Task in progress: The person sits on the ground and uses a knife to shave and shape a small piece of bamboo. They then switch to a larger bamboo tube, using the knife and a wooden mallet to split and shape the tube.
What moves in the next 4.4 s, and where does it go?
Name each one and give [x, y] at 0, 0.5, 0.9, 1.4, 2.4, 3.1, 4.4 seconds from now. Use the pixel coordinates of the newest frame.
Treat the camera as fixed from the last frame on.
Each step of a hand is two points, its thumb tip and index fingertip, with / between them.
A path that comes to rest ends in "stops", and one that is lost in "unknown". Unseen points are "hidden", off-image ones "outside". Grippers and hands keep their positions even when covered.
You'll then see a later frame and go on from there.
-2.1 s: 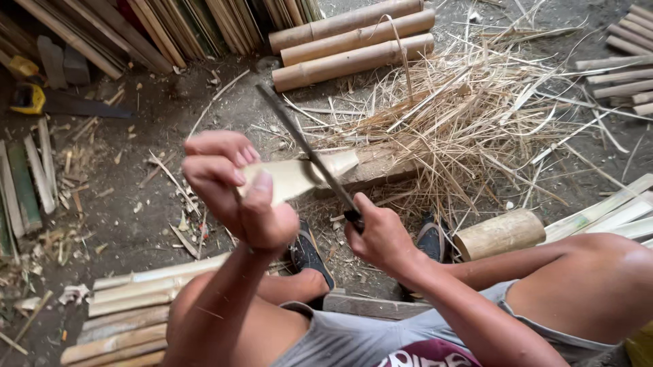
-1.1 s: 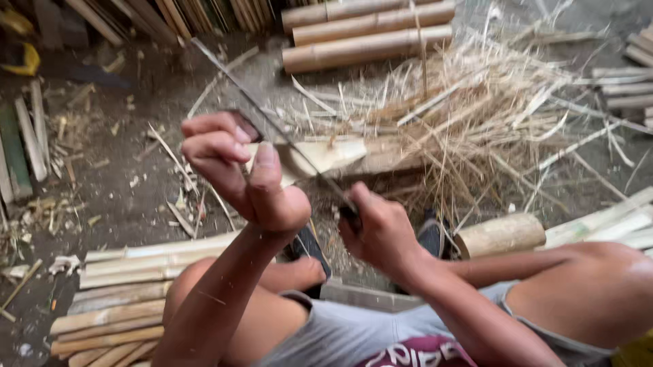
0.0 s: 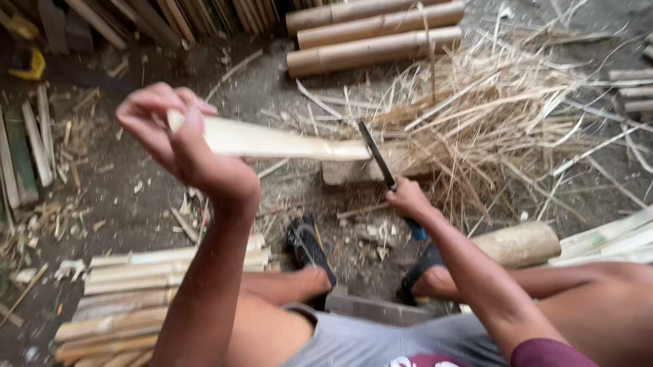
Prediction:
long knife with dark and blue handle: [386, 171] [386, 175] [326, 150] [357, 158] [368, 162] [364, 159] [354, 174]
pale split bamboo slat: [276, 143] [295, 146] [312, 146] [276, 132] [283, 137] [286, 148] [284, 144]
left hand: [181, 100]/[169, 96] [199, 113]/[246, 124] [204, 117]/[247, 139] [129, 86]/[184, 111] [196, 82]/[222, 117] [205, 108]/[226, 137] [165, 106]/[200, 143]
right hand: [391, 189]/[398, 181] [391, 209]/[398, 197] [350, 213]/[361, 207] [360, 196]/[368, 187] [387, 210]/[391, 202] [375, 207]/[376, 197] [366, 206]/[367, 198]

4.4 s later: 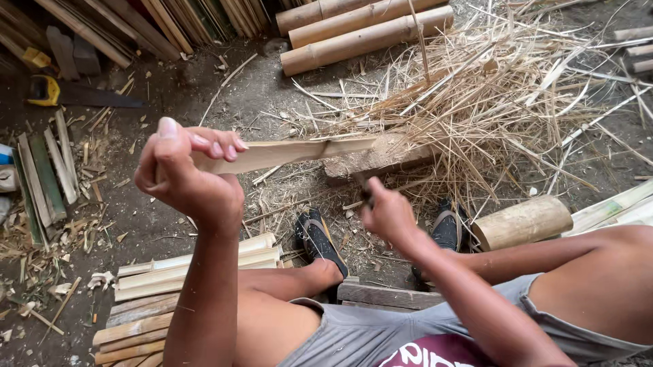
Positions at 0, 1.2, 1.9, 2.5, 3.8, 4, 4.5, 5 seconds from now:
long knife with dark and blue handle: [357, 175] [334, 157] [323, 159] [384, 163] [381, 173] [368, 160] [334, 156] [341, 153]
pale split bamboo slat: [278, 153] [278, 130] [258, 128] [262, 118] [272, 123] [259, 116] [254, 118] [243, 116]
left hand: [164, 129]/[199, 160] [259, 120]/[226, 124] [207, 98]/[186, 112] [209, 96]/[188, 105] [243, 91]/[222, 102] [234, 99]/[208, 110] [206, 78]/[186, 91] [186, 69]/[171, 88]
right hand: [372, 206]/[372, 198] [369, 216]/[378, 209] [364, 210]/[369, 204] [396, 198]/[402, 186] [390, 204]/[391, 189] [391, 206]/[393, 198] [363, 202]/[370, 195] [367, 202]/[371, 198]

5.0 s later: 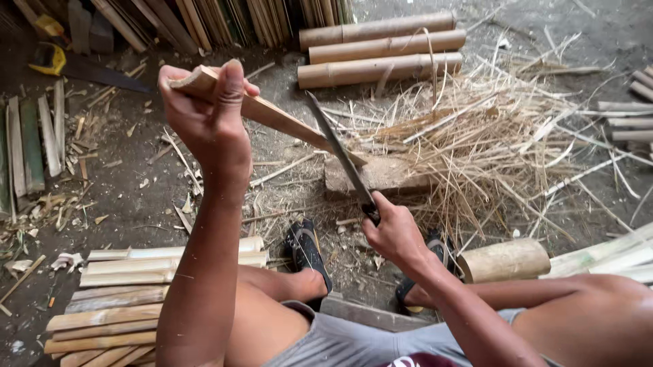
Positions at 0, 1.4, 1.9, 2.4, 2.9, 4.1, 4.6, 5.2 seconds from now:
long knife with dark and blue handle: [348, 167] [407, 198] [394, 190] [365, 187] [339, 176] [323, 185] [296, 183] [359, 184]
pale split bamboo slat: [273, 116] [330, 258] [280, 130] [284, 145] [269, 158] [269, 163] [270, 165] [258, 157]
left hand: [231, 62]/[209, 78] [354, 188]/[348, 193] [328, 124]/[330, 124] [253, 104]/[251, 104] [183, 119]/[199, 120] [185, 136]/[215, 162] [203, 137]/[222, 162] [181, 129]/[216, 143]
right hand: [367, 219]/[370, 216] [406, 224]/[411, 217] [397, 226]/[404, 215] [376, 228]/[379, 222] [350, 220]/[355, 209] [346, 233]/[352, 224] [335, 230]/[339, 217] [362, 215]/[371, 206]

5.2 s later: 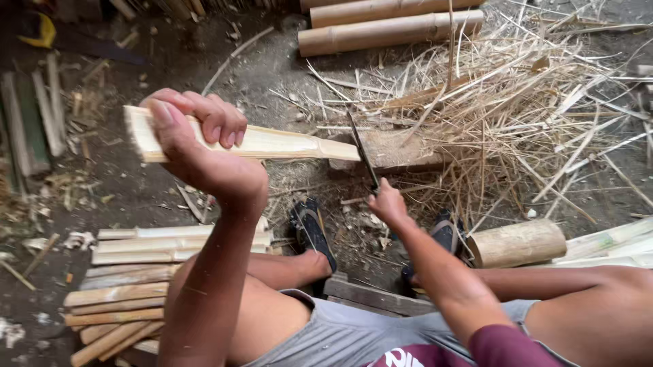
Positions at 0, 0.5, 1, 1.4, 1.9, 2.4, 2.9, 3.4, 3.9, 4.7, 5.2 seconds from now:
long knife with dark and blue handle: [365, 161] [348, 160] [368, 158] [330, 143] [356, 149] [384, 162] [379, 157] [360, 158] [369, 167] [381, 168] [354, 140]
pale split bamboo slat: [250, 142] [259, 128] [236, 124] [249, 118] [244, 120] [243, 123] [234, 115] [234, 116] [268, 109] [260, 103] [267, 96]
left hand: [161, 116]/[203, 129] [189, 102]/[225, 123] [151, 74]/[191, 113] [214, 76]/[230, 118] [193, 68]/[210, 108] [173, 72]/[190, 107] [150, 61]/[176, 99] [144, 58]/[185, 93] [265, 83]/[245, 96] [241, 66]/[227, 77] [268, 72]/[237, 69]
right hand: [369, 193]/[378, 183] [362, 205]/[366, 194] [373, 189]/[380, 182] [350, 205]/[358, 197] [368, 190]/[376, 179] [388, 191]/[393, 179] [383, 191]/[390, 183] [367, 192]/[372, 174] [381, 210]/[386, 201] [391, 198]/[398, 183] [368, 194]/[374, 190]

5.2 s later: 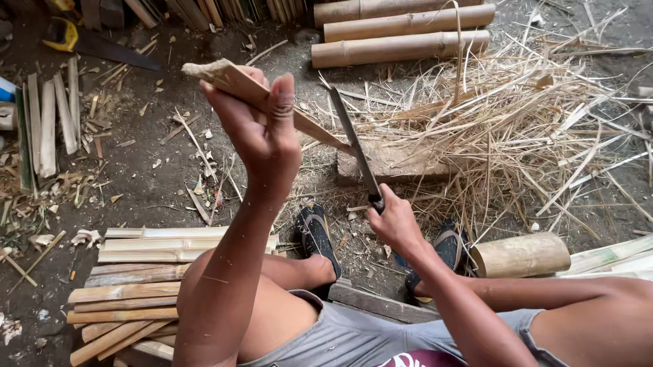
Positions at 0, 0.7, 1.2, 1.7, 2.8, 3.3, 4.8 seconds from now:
long knife with dark and blue handle: [357, 153] [360, 157] [382, 182] [334, 182] [332, 162] [398, 135] [426, 150]
pale split bamboo slat: [281, 109] [263, 107] [260, 103] [226, 127] hidden hidden hidden
long hollow bamboo tube: [400, 49] [400, 49] [400, 49] [400, 49] [400, 49] [400, 49] [401, 84]
left hand: [283, 86]/[252, 82] [254, 76]/[213, 69] [276, 87]/[243, 80] [238, 122]/[242, 124] [274, 175]/[273, 170] [362, 107]/[362, 105] [435, 84]/outside
right hand: [369, 207]/[374, 203] [376, 207]/[382, 198] [386, 213]/[392, 203] [347, 220]/[354, 213] [332, 190]/[343, 189] [384, 154]/[390, 159] [415, 160]/[421, 164]

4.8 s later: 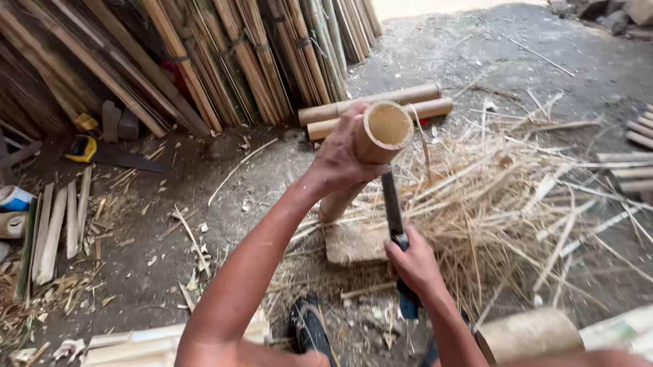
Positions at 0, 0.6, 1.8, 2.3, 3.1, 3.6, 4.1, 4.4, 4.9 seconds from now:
long knife with dark and blue handle: [396, 226] [373, 265] [351, 214] [354, 222] [312, 253] [319, 233] [350, 232] [365, 247] [358, 240]
long hollow bamboo tube: [357, 168] [324, 252] [314, 281] [312, 281] [311, 284] [306, 273] [306, 278] [306, 273] [311, 278]
left hand: [387, 170]/[364, 97] [338, 260]/[283, 192] [330, 310]/[288, 277] [324, 312]/[281, 279] [316, 308]/[276, 276] [303, 302]/[265, 273] [294, 296]/[260, 265] [298, 287]/[259, 254] [324, 295]/[270, 246]
right hand: [385, 238]/[393, 240] [376, 312]/[389, 303] [360, 296]/[368, 290] [362, 306]/[368, 299] [342, 307]/[350, 298] [345, 299]/[352, 289] [365, 279]/[367, 268] [373, 281]/[378, 272] [375, 283]/[383, 269]

